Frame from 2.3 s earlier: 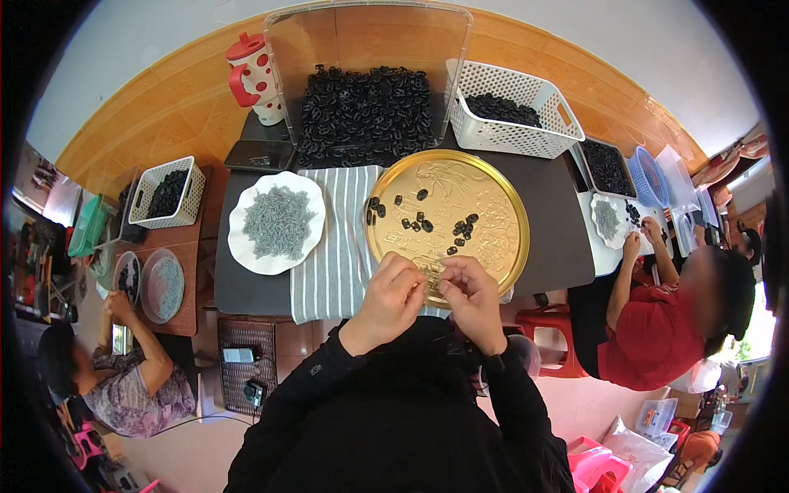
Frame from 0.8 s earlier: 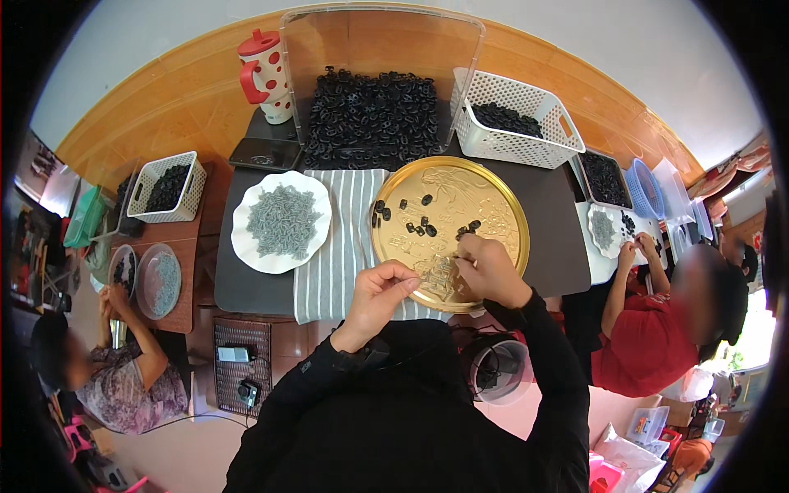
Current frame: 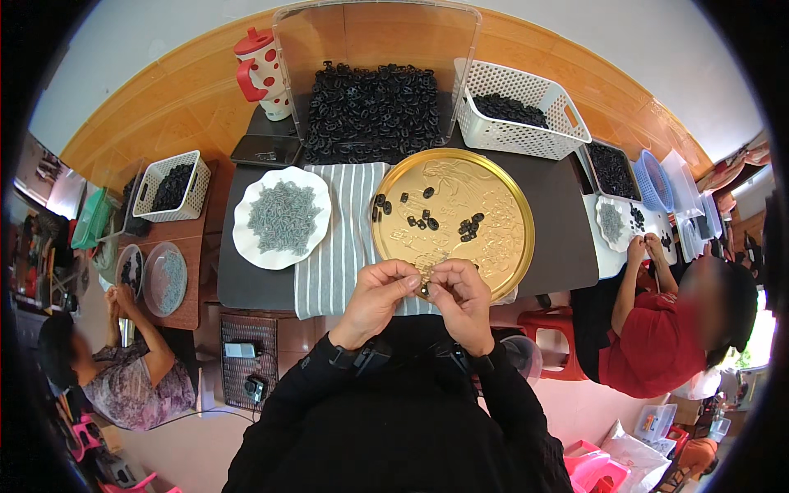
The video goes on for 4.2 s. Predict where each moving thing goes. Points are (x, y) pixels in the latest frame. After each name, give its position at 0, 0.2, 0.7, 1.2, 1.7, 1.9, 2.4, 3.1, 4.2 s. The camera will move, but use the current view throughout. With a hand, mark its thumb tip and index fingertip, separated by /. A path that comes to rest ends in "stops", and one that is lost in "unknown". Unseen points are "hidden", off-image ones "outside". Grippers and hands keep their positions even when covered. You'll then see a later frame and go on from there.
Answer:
small black plastic clip base: (424, 288) (424, 288) (423, 288) (431, 285) (407, 284) (398, 285) (405, 287) stops
left hand: (413, 277)/(420, 276) (414, 278)/(420, 278) (415, 282)/(420, 282) (424, 289)/(429, 281) (398, 287)/(403, 279) (391, 288)/(394, 276) (396, 290)/(401, 277) stops
right hand: (431, 288)/(434, 270) (430, 289)/(436, 268) (429, 289)/(436, 272) (437, 287)/(444, 281) (440, 285)/(443, 278) (483, 244)/(480, 239) (484, 253)/(484, 243) (483, 257)/(482, 250) (487, 247)/(488, 248)

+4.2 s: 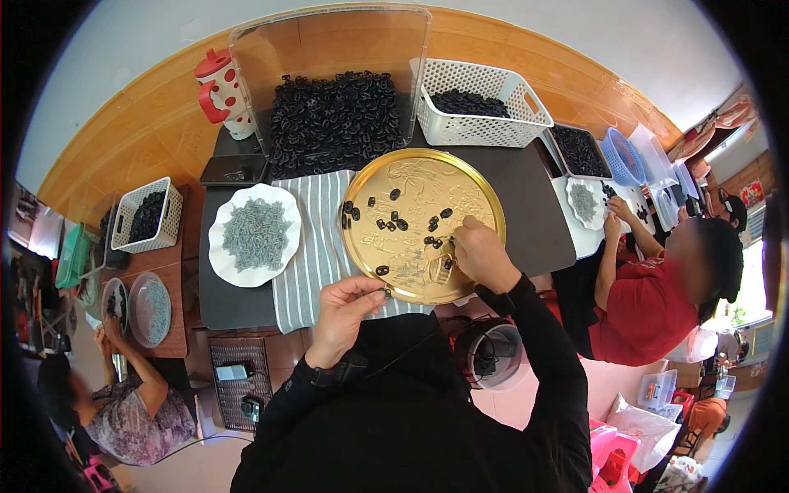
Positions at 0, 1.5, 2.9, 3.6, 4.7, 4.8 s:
small black plastic clip base: (388, 291) (393, 296) (395, 302) (488, 108) hidden hidden
black oval plastic cap: (452, 242) (391, 289) (394, 298) (488, 106) hidden hidden
left hand: (379, 294)/(383, 283) (386, 298)/(388, 279) (389, 307)/(391, 290) (369, 297)/(366, 269) outside (374, 471)/(403, 475)
right hand: (460, 241)/(461, 242) (400, 287)/(396, 285) (398, 307)/(397, 289) (489, 148)/(488, 139) (400, 268)/(394, 259) (398, 267)/(392, 259)

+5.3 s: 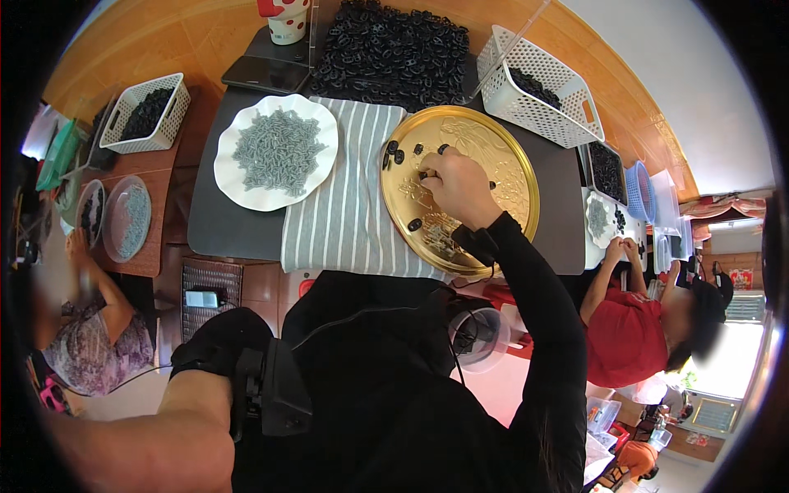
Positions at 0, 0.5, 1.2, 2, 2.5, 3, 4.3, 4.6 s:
small black plastic clip base: (424, 175) (437, 181) (447, 260) (422, 252) (424, 254) (431, 256) (413, 247) (396, 237)
left hand: (302, 442)/(309, 434) (272, 388)/(273, 372) (438, 260)/(443, 247) (415, 253)/(425, 241) (417, 254)/(426, 244) (423, 256)/(432, 245) (407, 249)/(418, 235) (391, 241)/(400, 224)
right hand: (430, 179)/(428, 171) (442, 187)/(443, 181) (451, 265)/(456, 258) (482, 252)/(479, 243) (467, 247)/(468, 241) (443, 255)/(440, 251) (486, 244)/(488, 238) (444, 238)/(438, 225)

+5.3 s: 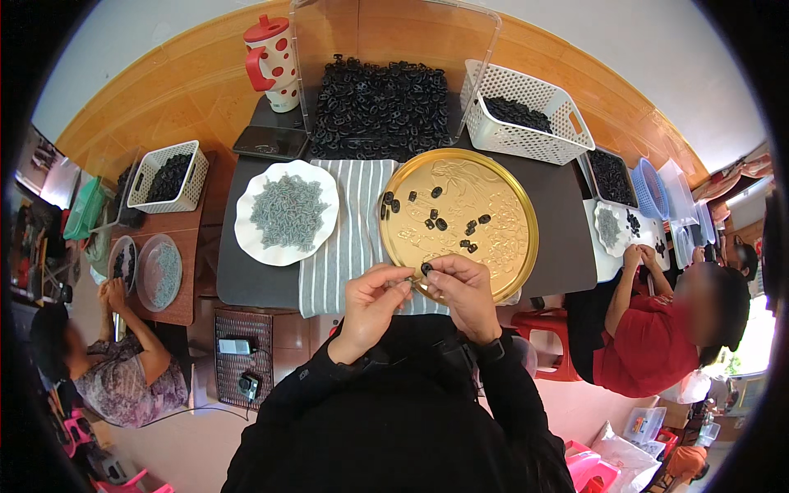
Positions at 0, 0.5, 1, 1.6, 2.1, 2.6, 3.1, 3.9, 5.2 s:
black oval plastic cap: (427, 267) (422, 274) (417, 276) (414, 287) (414, 293) (413, 293) (415, 297) (420, 287) (524, 108)
small black plastic clip base: (409, 280) (412, 281) (415, 282) (413, 291) (414, 297) (413, 296) (415, 300) (420, 288) (524, 109)
left hand: (406, 286)/(414, 271) (407, 286)/(413, 271) (407, 288)/(413, 271) (410, 296)/(417, 275) (409, 302)/(414, 281) (406, 302)/(413, 281) (408, 304)/(414, 283) (405, 295)/(410, 270) (385, 283)/(391, 272)
right hand: (433, 275)/(429, 266) (428, 280)/(424, 271) (424, 284)/(420, 275) (423, 293)/(417, 283) (418, 304)/(420, 283) (419, 304)/(419, 284) (420, 310)/(422, 287) (468, 255)/(464, 252) (526, 162)/(525, 154)

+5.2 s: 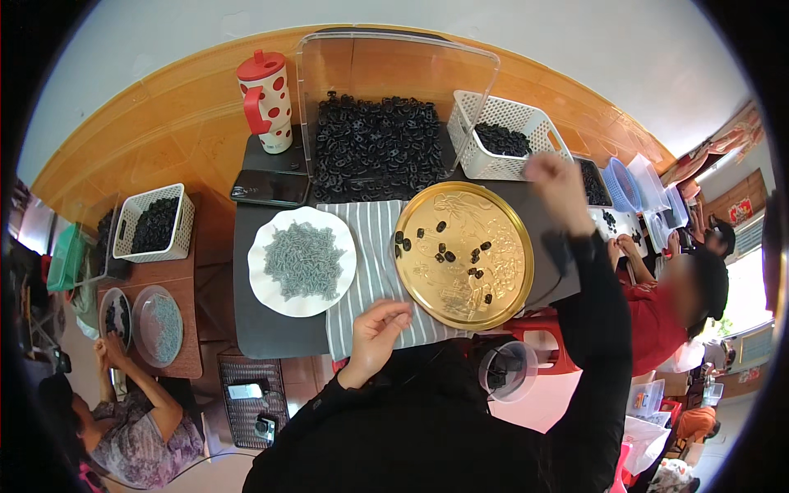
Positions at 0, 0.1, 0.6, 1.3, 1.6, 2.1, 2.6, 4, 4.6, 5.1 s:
black oval plastic cap: (523, 146) (529, 131) hidden hidden hidden hidden hidden hidden hidden hidden
small black plastic clip base: (523, 148) (529, 133) hidden hidden hidden hidden hidden hidden hidden hidden
small black plastic clip base: hidden hidden hidden hidden hidden (426, 276) hidden hidden (444, 322) (445, 316)
black oval plastic cap: (440, 227) (440, 227) (443, 231) (438, 271) stops
left hand: (406, 318)/(412, 308) (406, 317)/(412, 307) (402, 314)/(406, 303) (401, 314)/(404, 304) (413, 315)/(416, 306) (420, 284)/(423, 270) (419, 282)/(423, 276) (438, 316)/(445, 293) (436, 317)/(442, 301) (435, 313)/(437, 298)
right hand: (524, 194)/(523, 187) (531, 158)/(528, 148) (446, 237)/(441, 229) (466, 255)/(466, 254) (455, 267)/(451, 260) (477, 291)/(472, 289) (472, 304)/(469, 301) (456, 311)/(456, 310) (452, 317)/(452, 313) (454, 315)/(452, 302)

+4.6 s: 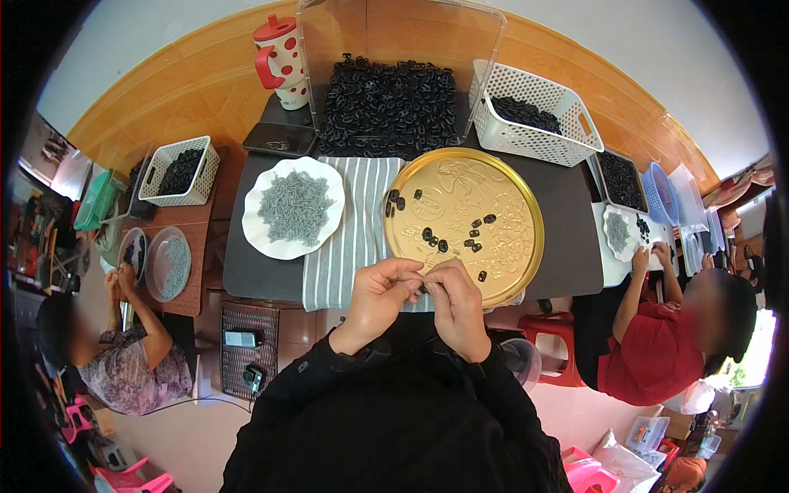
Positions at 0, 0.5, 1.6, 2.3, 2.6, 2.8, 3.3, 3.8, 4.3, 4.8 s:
black oval plastic cap: (443, 245) (443, 245) (439, 247) (429, 266) (427, 271) (423, 272) (422, 275) (422, 279) (420, 280) (419, 286)
right hand: (432, 284)/(431, 279) (435, 283)/(434, 268) (445, 255)/(451, 248) (438, 271)/(430, 261) (434, 276)/(430, 267) (432, 277)/(427, 268) (427, 287)/(424, 272) (421, 294)/(426, 271) (423, 294)/(425, 272) (432, 287)/(427, 279)

